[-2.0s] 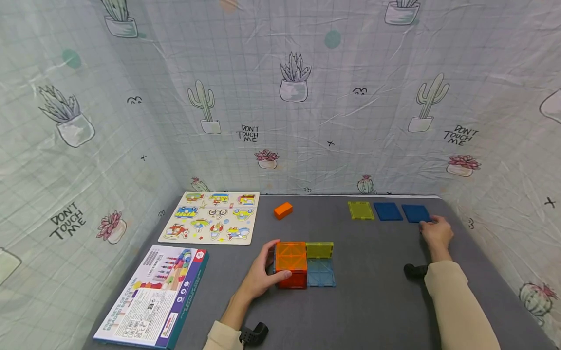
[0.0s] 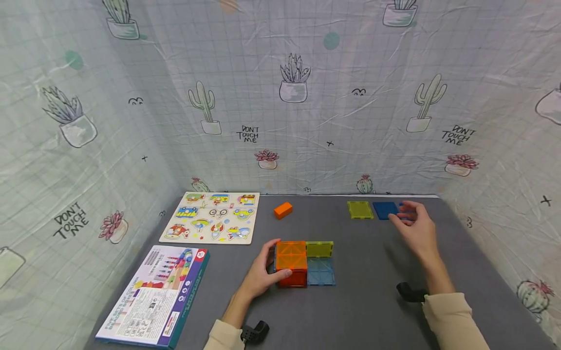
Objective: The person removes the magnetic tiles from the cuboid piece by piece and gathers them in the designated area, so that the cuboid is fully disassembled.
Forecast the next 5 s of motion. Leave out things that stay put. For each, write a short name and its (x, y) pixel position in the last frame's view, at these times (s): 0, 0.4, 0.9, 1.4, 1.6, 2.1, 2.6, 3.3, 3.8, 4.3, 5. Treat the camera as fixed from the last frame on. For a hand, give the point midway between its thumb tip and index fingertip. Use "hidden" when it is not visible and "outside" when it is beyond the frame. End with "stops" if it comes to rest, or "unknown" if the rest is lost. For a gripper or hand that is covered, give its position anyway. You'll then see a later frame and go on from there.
yellow-green square magnetic tile: (320, 249) (320, 249) (320, 249) (320, 249) (319, 249) (319, 249) (319, 249) (322, 247) (328, 239) (342, 230) (360, 231)
right hand: (396, 208) (376, 211) (341, 231) (324, 247) (323, 250) (327, 253) (326, 253) (328, 251) (335, 245) (348, 235) (369, 233)

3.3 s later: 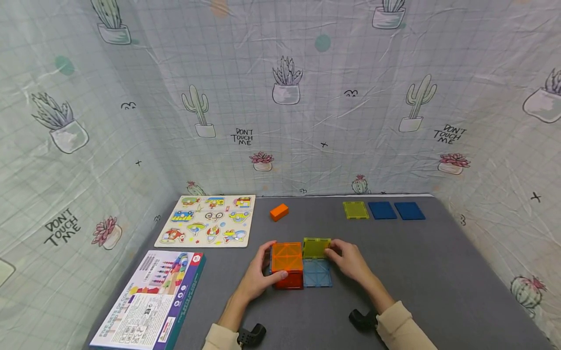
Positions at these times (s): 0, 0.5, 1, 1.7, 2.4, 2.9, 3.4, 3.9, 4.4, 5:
yellow-green square magnetic tile: (317, 248) (323, 239) (337, 231) (355, 231) (362, 232) stops
right hand: (324, 252) (331, 246) (343, 236) (364, 233) (370, 237) (372, 238) (372, 237) (356, 233) (338, 240) (324, 255)

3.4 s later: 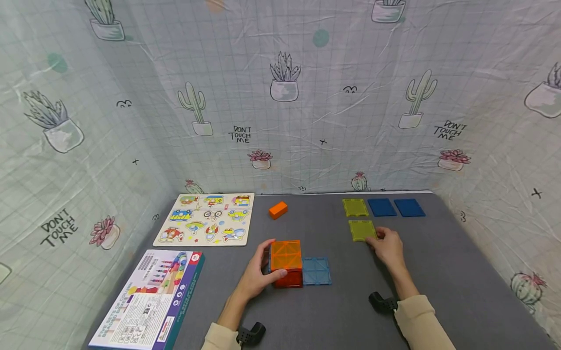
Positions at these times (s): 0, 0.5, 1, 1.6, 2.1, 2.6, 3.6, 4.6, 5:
light blue square magnetic tile: (316, 271) (316, 271) (316, 271) (316, 271) (316, 271) (316, 271) (319, 266) (336, 238) (356, 226)
right hand: (372, 235) (355, 230) (338, 238) (324, 253) (316, 267) (316, 271) (319, 262) (346, 233) (367, 223)

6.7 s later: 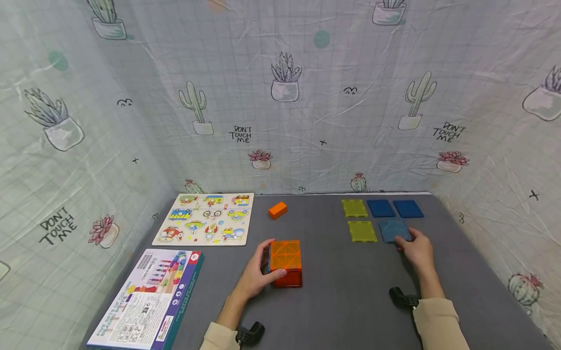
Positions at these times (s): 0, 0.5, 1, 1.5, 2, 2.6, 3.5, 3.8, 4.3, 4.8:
right hand: (405, 234) (403, 236) (402, 232) (383, 219) (359, 219) (328, 222) (292, 254) stops

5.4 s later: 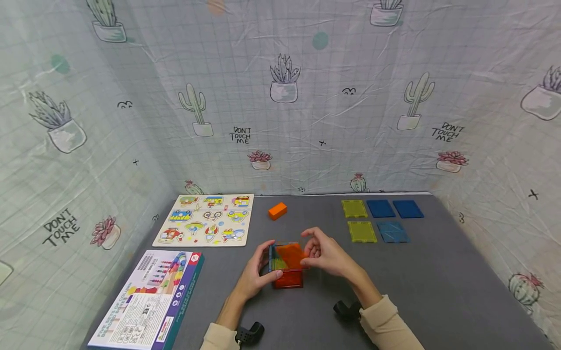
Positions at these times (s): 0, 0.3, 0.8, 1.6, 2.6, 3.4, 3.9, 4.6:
orange square magnetic tile: (290, 257) (288, 256) (287, 257) (291, 257) (301, 239) (317, 227) (338, 211) (390, 206)
right hand: (300, 250) (301, 257) (296, 253) (295, 253) (311, 241) (328, 228) (351, 215) (402, 212)

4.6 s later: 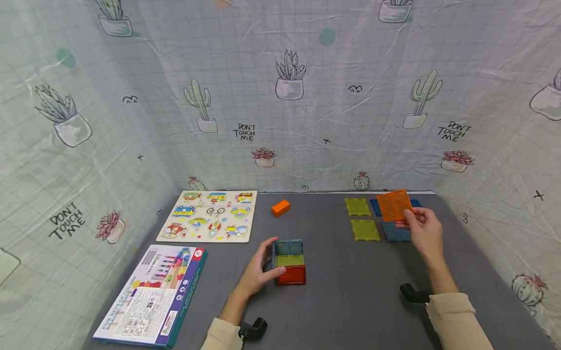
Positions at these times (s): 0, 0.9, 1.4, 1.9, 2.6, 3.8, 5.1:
orange square magnetic tile: (394, 205) (425, 222) (425, 226) (424, 229) stops
right hand: (406, 211) (438, 227) (437, 231) (439, 236) (438, 237) (419, 210) (340, 233)

